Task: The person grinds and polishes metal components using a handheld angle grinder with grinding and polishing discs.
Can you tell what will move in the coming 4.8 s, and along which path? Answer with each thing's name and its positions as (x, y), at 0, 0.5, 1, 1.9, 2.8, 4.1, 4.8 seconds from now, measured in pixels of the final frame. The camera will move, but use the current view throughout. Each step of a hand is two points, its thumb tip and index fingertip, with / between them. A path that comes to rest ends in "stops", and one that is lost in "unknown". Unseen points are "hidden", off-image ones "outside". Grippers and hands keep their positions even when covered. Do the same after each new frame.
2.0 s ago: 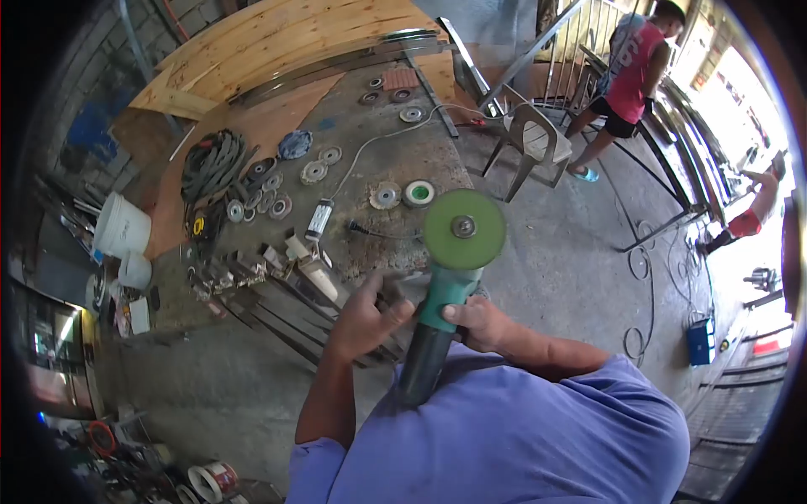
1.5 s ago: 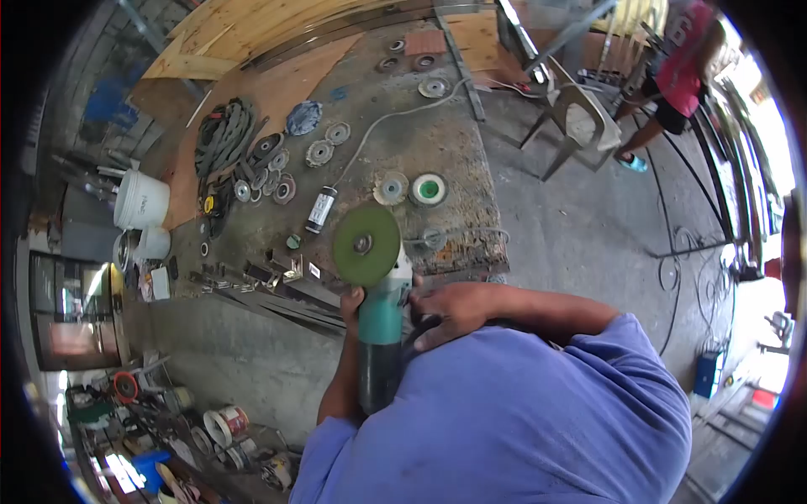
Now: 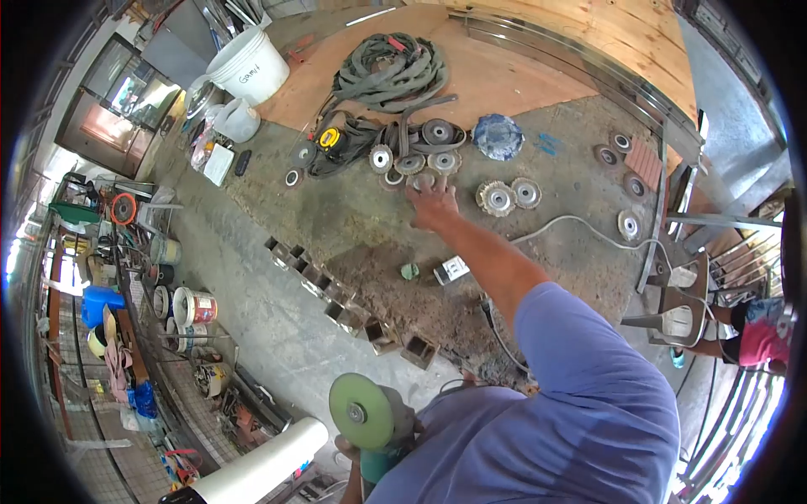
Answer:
teal angle grinder: (382, 451) (407, 439) (442, 445) hidden (490, 453) (492, 454) (500, 451)
flat green disc: (359, 411) (410, 396) (478, 404) hidden hidden (535, 407) (558, 341)
reddish-brown flap disc: (422, 185) (541, 230) (576, 289) stops
worn flap disc with shiny center: hidden (533, 219) (553, 224) stops
left hand: (389, 431)/(412, 406) (414, 418)/(434, 385) (445, 428)/(463, 386) (535, 395)/(532, 350) (523, 426)/(524, 380) (509, 435)/(513, 390) (517, 433)/(524, 396)
right hand: (418, 217)/(413, 187) (529, 244)/(531, 220) (565, 300)/(581, 280) (477, 416)/(486, 372) (522, 485)/(551, 422) (602, 388)/(643, 339) (578, 333)/(574, 323)

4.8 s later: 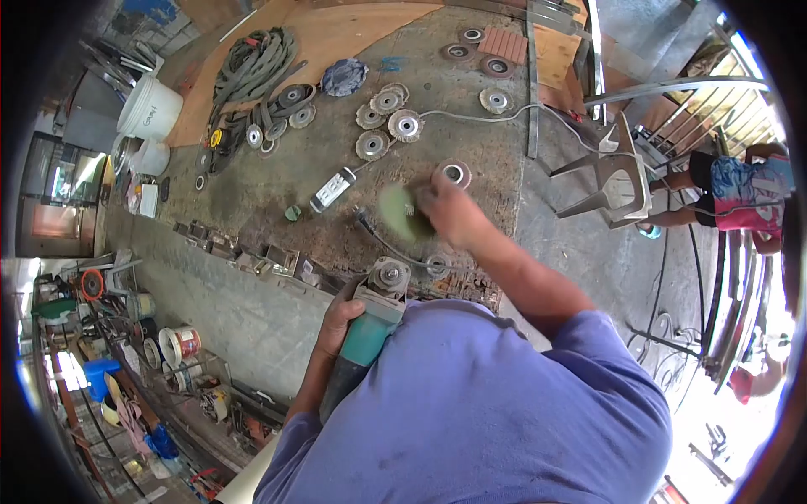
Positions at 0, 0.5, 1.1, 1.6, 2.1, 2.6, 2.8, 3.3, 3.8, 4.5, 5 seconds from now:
teal angle grinder: (367, 335) (362, 339) (367, 344) (364, 351) (362, 350) (360, 353) (362, 352) (363, 354) (365, 351) (358, 353) (399, 331)
flat green disc: (403, 212) (434, 120) stops
reddish-brown flap disc: (453, 175) (458, 168) (391, 280) (385, 287) (373, 289) (374, 291) (378, 291) (379, 293) (383, 292) (373, 293) (426, 291)
left hand: (360, 303)/(384, 275) (355, 307)/(382, 277) (359, 310)/(379, 276) (354, 319)/(374, 280) (353, 318)/(373, 280) (348, 322)/(371, 283) (352, 320)/(374, 282) (352, 322)/(373, 281) (353, 322)/(375, 283) (373, 311)/(361, 268) (443, 300)/(432, 252)
right hand: (416, 195)/(417, 190) (453, 176)/(472, 158) (398, 276)/(400, 263) (397, 274)/(399, 262) (386, 315)/(349, 306) (395, 301)/(365, 285) (396, 301)/(371, 295) (400, 306)/(376, 296) (400, 308)/(387, 289) (439, 327)/(426, 303) (456, 341)/(438, 293)

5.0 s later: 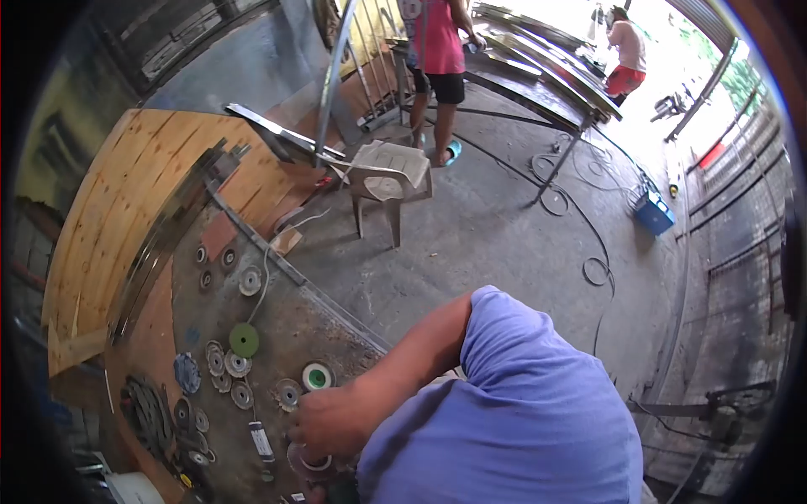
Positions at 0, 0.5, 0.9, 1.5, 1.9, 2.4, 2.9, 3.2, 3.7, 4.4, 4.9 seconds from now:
teal angle grinder: (338, 485) (351, 492) (322, 470) (312, 354) (333, 368) (316, 346) (315, 338) (319, 336) (353, 342) (445, 433) (496, 443)
reddish-brown flap disc: (311, 459) (322, 443) (265, 416) (264, 301) (296, 311) (284, 293) (281, 289) (281, 290) (302, 282) (423, 392) (480, 402)
black power plug with gray cord: (291, 434) (291, 434) (292, 433) (294, 433) (262, 426) (257, 447) (257, 449) (260, 445) (272, 438) stops
square steel tube with bracket: (291, 501) (291, 501) (291, 501) (291, 501) (291, 501) (291, 501) (291, 501) (291, 501) (291, 501) (316, 496) (339, 474)
left hand: (321, 453)/(304, 429) (328, 478)/(311, 446) (294, 451)/(254, 436) (286, 423)/(282, 434) (259, 433)/(262, 437) (245, 444)/(247, 442) (248, 449)/(247, 448) (249, 441)/(250, 442) (251, 424)/(240, 426) (325, 484)/(312, 498) (370, 478)/(342, 465)
right hand: (354, 463)/(310, 456) (345, 452)/(314, 434) (245, 407)/(241, 397) (312, 351)/(299, 352) (331, 374)/(314, 356) (313, 350)/(307, 345) (309, 340)/(310, 339) (316, 337)/(317, 339) (347, 337)/(328, 337) (444, 442)/(416, 407) (492, 456)/(470, 409)

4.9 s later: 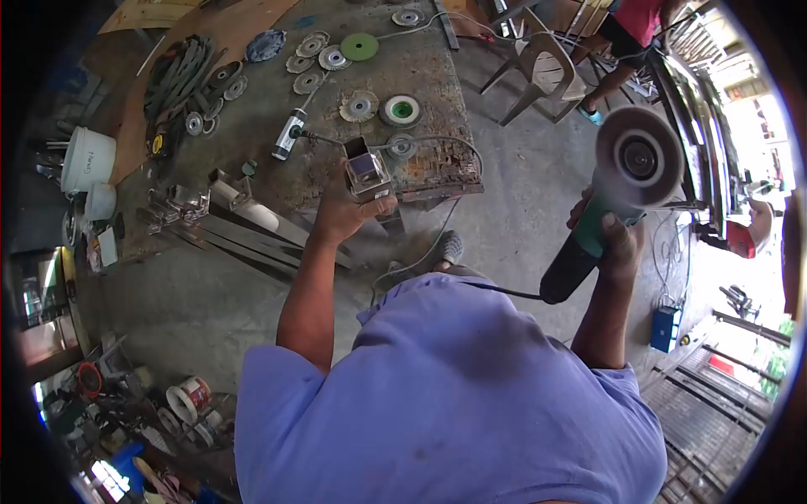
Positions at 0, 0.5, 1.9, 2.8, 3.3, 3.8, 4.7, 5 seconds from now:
teal angle grinder: (598, 227) (529, 216) (455, 219) (458, 220) (464, 221) (469, 204) (475, 189) (471, 187)
reddish-brown flap disc: (638, 156) (497, 148) (409, 158) (414, 159) (409, 162) (409, 156) (407, 143) (404, 149)
square steel tube with bracket: (366, 173) (370, 175) (368, 186) (367, 187) (364, 187) (383, 183) stops
left hand: (394, 201)/(374, 171) (402, 205)/(392, 181) (398, 224)/(401, 195) (401, 220)/(399, 201) (397, 225)/(401, 194) (401, 220)/(399, 208) stops
right hand: (607, 219)/(592, 184) (513, 209)/(535, 158) (431, 215)/(470, 186) (436, 211)/(468, 190) (440, 214)/(474, 184) (445, 203)/(475, 160) (451, 191)/(482, 144) (447, 193)/(476, 145)

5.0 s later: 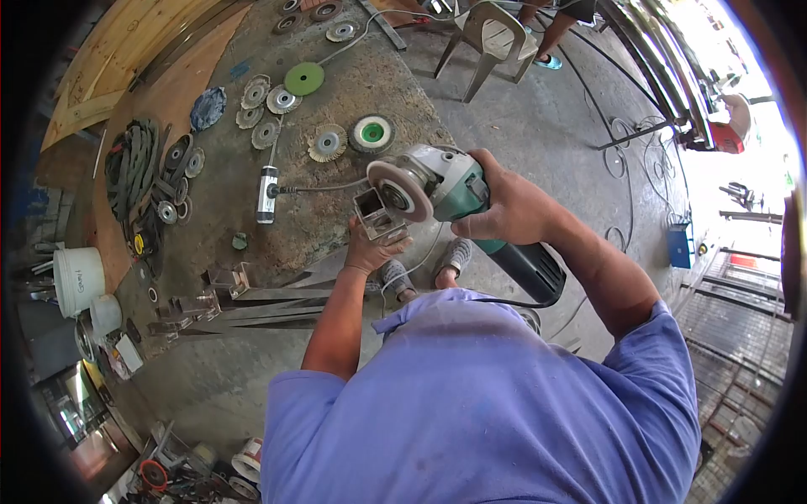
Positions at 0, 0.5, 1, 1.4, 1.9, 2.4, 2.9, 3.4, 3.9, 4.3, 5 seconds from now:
teal angle grinder: (479, 212) (478, 236) (483, 213) (481, 223) (478, 261) (478, 272) (507, 284) (496, 285) (499, 280) (482, 261) (469, 252)
reddish-brown flap disc: (398, 192) (410, 196) (407, 179) (401, 196) (417, 207) (418, 210) (454, 217) (443, 220) (445, 216) (415, 205) (399, 206)
square steel tube with bracket: (377, 213) (382, 211) (383, 206) (381, 208) (388, 204) (397, 192) (387, 197) (372, 210) (352, 209) (347, 215) (364, 225)
left hand: (409, 245)/(403, 229) (409, 244)/(403, 231) (407, 244)/(404, 229) (407, 244)/(403, 232) (395, 233)/(395, 208) (411, 243)/(393, 214) (401, 250)/(396, 214) (415, 253)/(406, 240) (406, 236)/(398, 233) (400, 247)/(397, 228) (407, 245)/(403, 223)
right hand: (460, 229)/(469, 161) (456, 249)/(478, 182) (460, 229)/(482, 167) (457, 241)/(475, 174) (452, 267)/(484, 209) (448, 272)/(486, 218) (483, 288)/(519, 227) (477, 289)/(497, 234) (484, 281)/(501, 228) (462, 261)/(478, 214) (446, 257)/(469, 202)

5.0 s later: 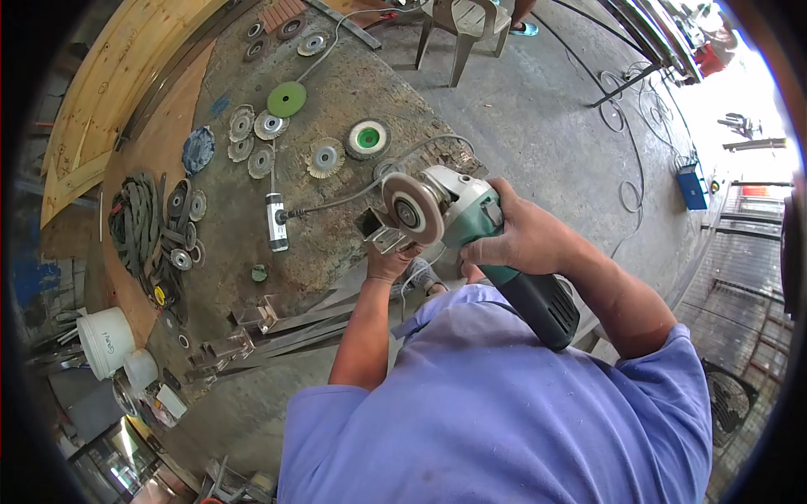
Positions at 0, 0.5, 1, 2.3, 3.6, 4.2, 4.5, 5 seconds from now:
teal angle grinder: (492, 242) (484, 227) (486, 229) (492, 231) (494, 230) (497, 219) (489, 224) (494, 195)
reddish-brown flap disc: (411, 209) (400, 197) (403, 205) (414, 210) (415, 212) (413, 197) (405, 205) (408, 176)
square steel tube with bracket: (380, 232) (376, 232) (377, 231) (401, 216) (400, 212) (395, 214) stops
right hand: (469, 253)/(481, 191) (463, 240)/(476, 178) (468, 248)/(478, 181) (474, 250)/(483, 172) (477, 248)/(479, 170) (479, 239)/(487, 160) (470, 246)/(480, 170) (474, 216)/(482, 143)

